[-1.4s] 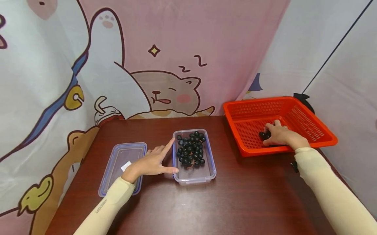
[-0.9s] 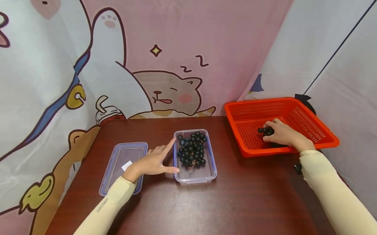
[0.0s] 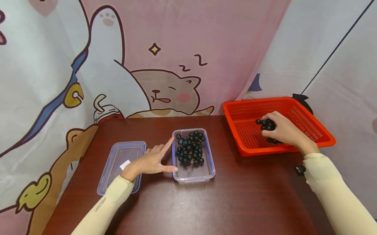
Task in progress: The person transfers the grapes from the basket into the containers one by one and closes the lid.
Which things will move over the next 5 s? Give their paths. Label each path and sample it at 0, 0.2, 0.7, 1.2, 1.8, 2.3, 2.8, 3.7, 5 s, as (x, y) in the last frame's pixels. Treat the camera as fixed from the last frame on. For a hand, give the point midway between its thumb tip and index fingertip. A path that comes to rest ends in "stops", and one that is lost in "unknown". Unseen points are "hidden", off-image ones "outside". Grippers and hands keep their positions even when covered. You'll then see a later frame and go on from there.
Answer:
bunch of dark grapes: (269, 127) (268, 126) (263, 125) (253, 125) (237, 131) (228, 135) (216, 141) (197, 154) (191, 164)
right hand: (266, 127) (265, 125) (259, 124) (249, 125) (234, 131) (225, 136) (214, 143) (197, 155) (185, 161)

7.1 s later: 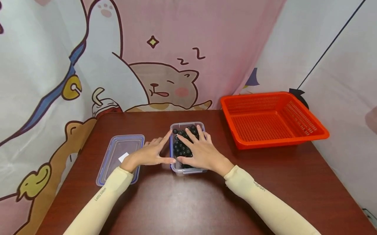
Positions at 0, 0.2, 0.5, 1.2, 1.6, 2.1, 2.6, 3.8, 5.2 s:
right hand: (182, 147) (182, 146) (182, 146) (190, 144) (190, 142) (182, 144) (172, 146) (147, 156) (143, 161)

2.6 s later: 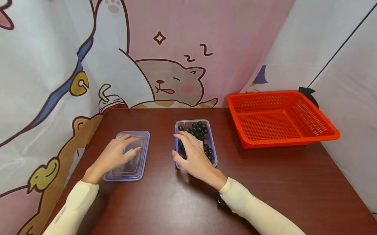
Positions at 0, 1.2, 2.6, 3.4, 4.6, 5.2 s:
clear plastic lid with blue rim: (127, 155) (127, 155) (130, 156) (130, 156) (144, 145) (156, 142)
left hand: (143, 145) (126, 150) (121, 154) (119, 153) (131, 140) (143, 137)
right hand: (177, 143) (152, 154) (148, 158) (152, 156) (166, 143) (179, 140)

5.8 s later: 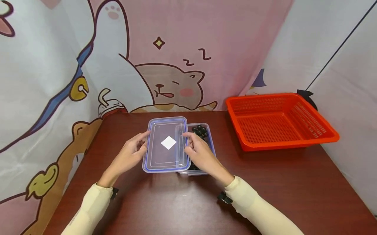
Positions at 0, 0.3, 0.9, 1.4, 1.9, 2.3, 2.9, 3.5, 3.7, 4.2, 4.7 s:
clear plastic lid with blue rim: (167, 144) (171, 142) (178, 141) (184, 141) (191, 138) (192, 132) (193, 120) (193, 120) (193, 128) (196, 139) (195, 143)
left hand: (152, 139) (157, 137) (164, 136) (169, 135) (175, 133) (177, 130) (176, 121) (175, 124) (175, 125) (183, 138) (184, 142)
right hand: (189, 141) (193, 140) (200, 138) (206, 137) (212, 135) (217, 129) (217, 124) (216, 124) (216, 126) (215, 132) (212, 137)

